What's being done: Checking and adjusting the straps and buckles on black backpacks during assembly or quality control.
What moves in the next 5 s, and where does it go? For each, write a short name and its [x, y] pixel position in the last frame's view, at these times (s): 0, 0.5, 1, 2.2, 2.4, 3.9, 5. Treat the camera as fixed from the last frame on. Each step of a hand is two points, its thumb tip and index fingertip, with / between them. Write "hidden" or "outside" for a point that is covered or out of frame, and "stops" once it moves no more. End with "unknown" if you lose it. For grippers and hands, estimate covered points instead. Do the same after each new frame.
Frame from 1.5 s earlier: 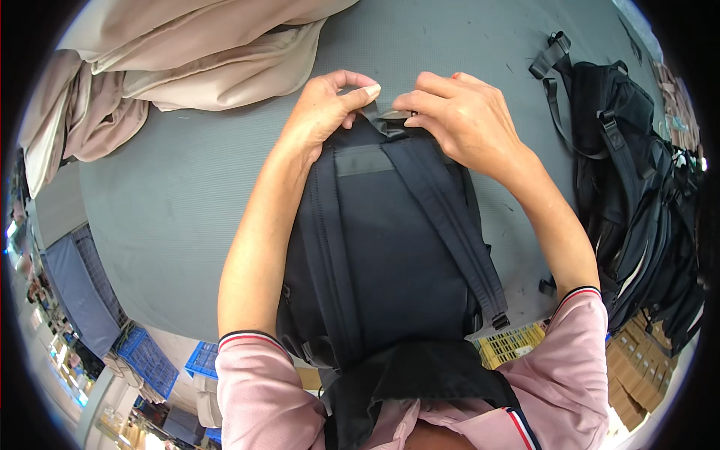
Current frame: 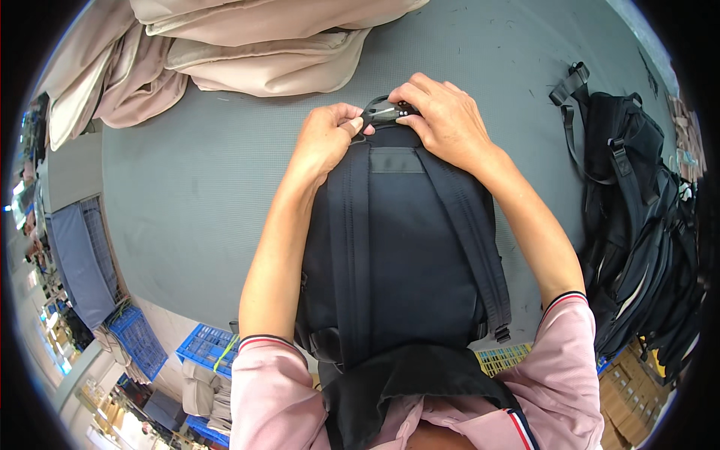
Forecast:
black backpack: [399, 238] [400, 239] [400, 241] [403, 258] [408, 260] [409, 303] [408, 305]
thread snips with orange cord: [394, 111] [390, 111] [387, 111] [450, 241] [445, 266] [478, 252] [484, 259]
left hand: [361, 120]/[367, 120] [362, 120]/[368, 121] [362, 120]/[369, 120] [427, 141]/[406, 125] [431, 150]/[404, 142] [448, 202]/[428, 207] [447, 208]/[428, 213]
right hand: [406, 115]/[400, 102] [401, 112]/[395, 102] [400, 115]/[390, 102] [443, 242]/[460, 237] [441, 267]/[456, 258] [484, 257]/[490, 244] [483, 269]/[491, 253]

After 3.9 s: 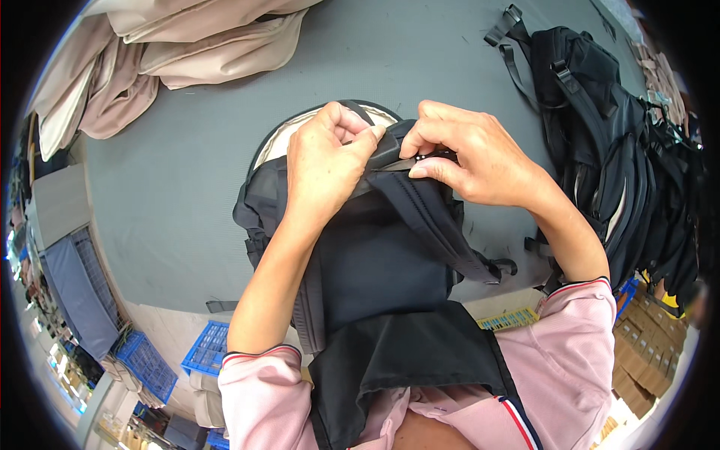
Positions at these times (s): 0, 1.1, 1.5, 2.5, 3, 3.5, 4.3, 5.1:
black backpack: [362, 231] [362, 232] [364, 230] [350, 212] [343, 210] [339, 213] [341, 201] [342, 219]
thread snips with orange cord: [414, 162] [421, 168] [416, 162] [353, 105] [354, 113] [292, 106] [366, 110] [402, 145]
left hand: [378, 126]/[363, 137] [378, 131]/[364, 141] [375, 128]/[364, 136] [292, 154]/[288, 149] [301, 155]/[298, 148] [302, 174]/[297, 177] [339, 124]/[330, 93] [356, 156]/[344, 116]
right hand: [421, 167]/[424, 153] [423, 178]/[427, 161] [418, 172]/[421, 156] [354, 112]/[360, 100] [364, 114]/[354, 112] [289, 114]/[289, 109] [351, 126]/[361, 117] [396, 155]/[401, 130]

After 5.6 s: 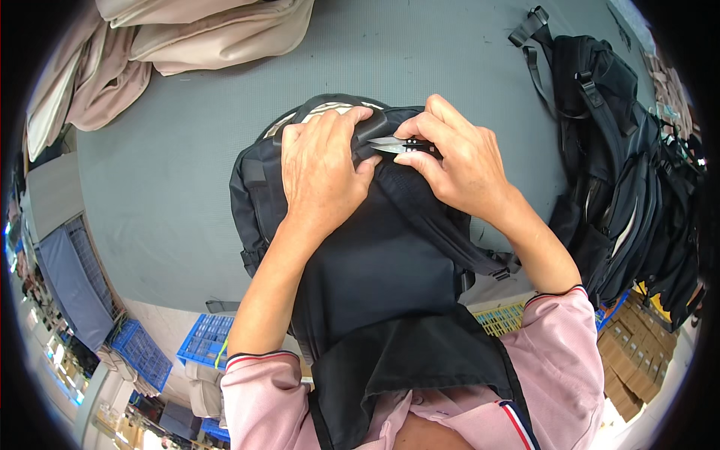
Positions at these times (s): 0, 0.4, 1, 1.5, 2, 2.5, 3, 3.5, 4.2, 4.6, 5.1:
black backpack: [358, 223] [358, 226] [360, 226] [357, 225] [358, 212] [359, 230] [353, 213] [344, 261] [330, 351] [330, 345] [325, 326]
thread snips with orange cord: [405, 145] [406, 143] [408, 145] [413, 143] [431, 170] [578, 190] [468, 128] [300, 238] [385, 363] [378, 362] [365, 388]
left hand: [369, 158]/[367, 115] [370, 160]/[368, 117] [372, 164]/[373, 120] [371, 163]/[370, 120] [349, 114]/[348, 105] [309, 301]/[286, 296] [236, 102]/[241, 100] [235, 108]/[256, 103] [309, 374]/[292, 342] [313, 373]/[307, 343] [313, 355]/[306, 327]
right hand: [405, 156]/[411, 135] [410, 153]/[411, 132] [408, 153]/[420, 143] [409, 156]/[419, 142] [418, 179]/[435, 167] [566, 216]/[518, 138] [433, 135]/[443, 126] [281, 263]/[255, 226] [338, 365]/[338, 345] [343, 364]/[347, 360] [352, 381]/[368, 382]

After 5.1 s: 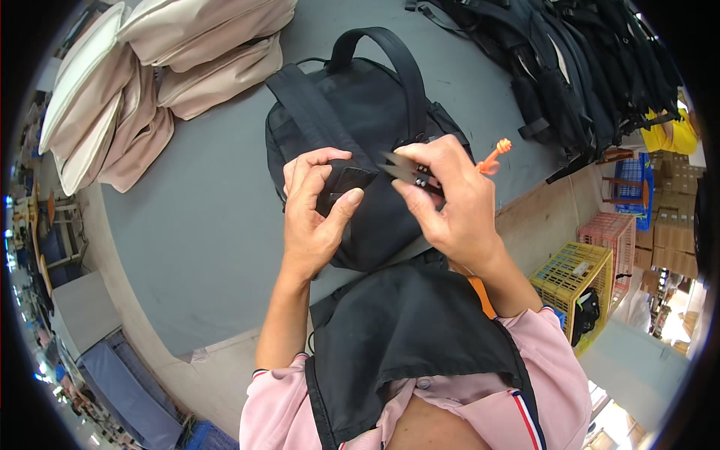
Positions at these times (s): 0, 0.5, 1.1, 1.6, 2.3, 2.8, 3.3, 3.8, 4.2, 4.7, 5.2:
black backpack: [362, 157] [372, 154] [379, 151] [374, 148] [375, 150] [376, 152] [377, 153] [380, 156] [378, 163] [365, 166] [365, 174]
thread snips with orange cord: [414, 175] [408, 176] [416, 176] [444, 167] [423, 173] [441, 165] [472, 212] [424, 186] [436, 180] [362, 189] [315, 146]
left hand: [365, 196]/[350, 178] [375, 191]/[354, 178] [395, 185]/[382, 167] [384, 176]/[376, 164] [393, 188]/[377, 167] [399, 192]/[385, 174] [340, 161]/[342, 151] [363, 176]/[368, 160] [357, 185]/[372, 170] [329, 262]/[322, 242] [377, 254]/[371, 239]
right hand: [402, 182]/[408, 151] [406, 185]/[408, 155] [400, 187]/[415, 160] [433, 176]/[438, 145] [424, 182]/[425, 158] [427, 173]/[428, 148] [439, 239]/[442, 238] [409, 196]/[426, 171] [414, 188]/[420, 170] [344, 203]/[351, 183] [305, 159]/[312, 173]

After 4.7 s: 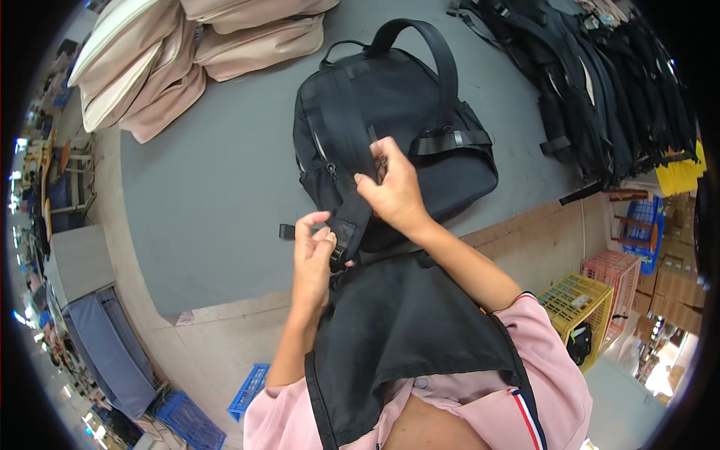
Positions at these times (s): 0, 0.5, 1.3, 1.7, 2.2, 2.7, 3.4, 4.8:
thread snips with orange cord: [381, 166] [344, 113] [403, 181] [408, 178] [423, 172] [420, 184] [358, 189] [388, 203]
left hand: [336, 233]/[332, 213] [386, 230]/[385, 210] [355, 161]/[361, 176] [354, 158]/[362, 175] [371, 149]/[374, 167] [345, 114]/[359, 110] [304, 177]/[312, 177] [348, 183]/[346, 167]
right hand: [361, 177]/[372, 159] [332, 123]/[336, 140] [406, 188]/[404, 165] [411, 186]/[410, 164] [421, 177]/[420, 158] [409, 187]/[407, 157] [356, 201]/[358, 187] [396, 212]/[392, 193]

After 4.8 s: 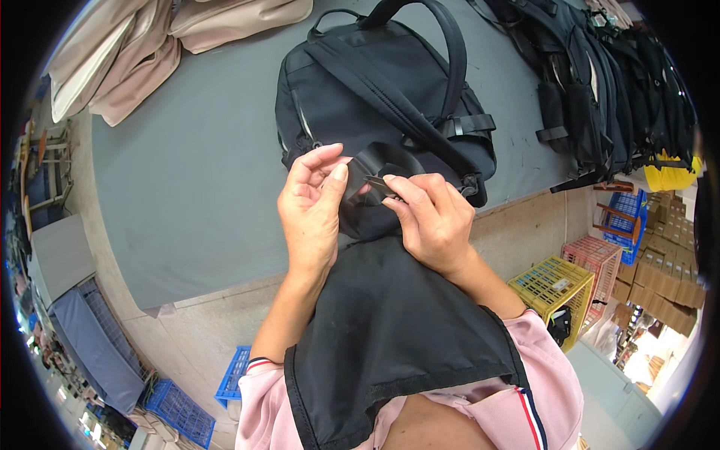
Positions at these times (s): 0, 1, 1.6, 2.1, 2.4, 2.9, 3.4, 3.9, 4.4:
black backpack: [380, 124] [375, 120] [375, 129] [381, 137] [401, 139] [409, 146] [401, 144] [402, 142] [376, 131]
thread snips with orange cord: [386, 189] [393, 176] [398, 170] [414, 232] [440, 237] [459, 237] [455, 241] [419, 237] [405, 254]
left hand: [342, 165]/[339, 147] [351, 167]/[356, 165] [359, 159]/[365, 149] [342, 218]/[345, 195] [381, 221]/[378, 204] [428, 198]/[413, 199] [415, 200]/[412, 206] [372, 186]/[378, 199] [296, 211]/[305, 209]
right hand: [394, 198]/[392, 178] [379, 180]/[386, 156] [395, 178]/[396, 157] [417, 232]/[404, 215] [419, 234]/[429, 215] [432, 233]/[448, 222] [452, 248]/[461, 230] [425, 226]/[427, 217] [399, 250]/[389, 239]

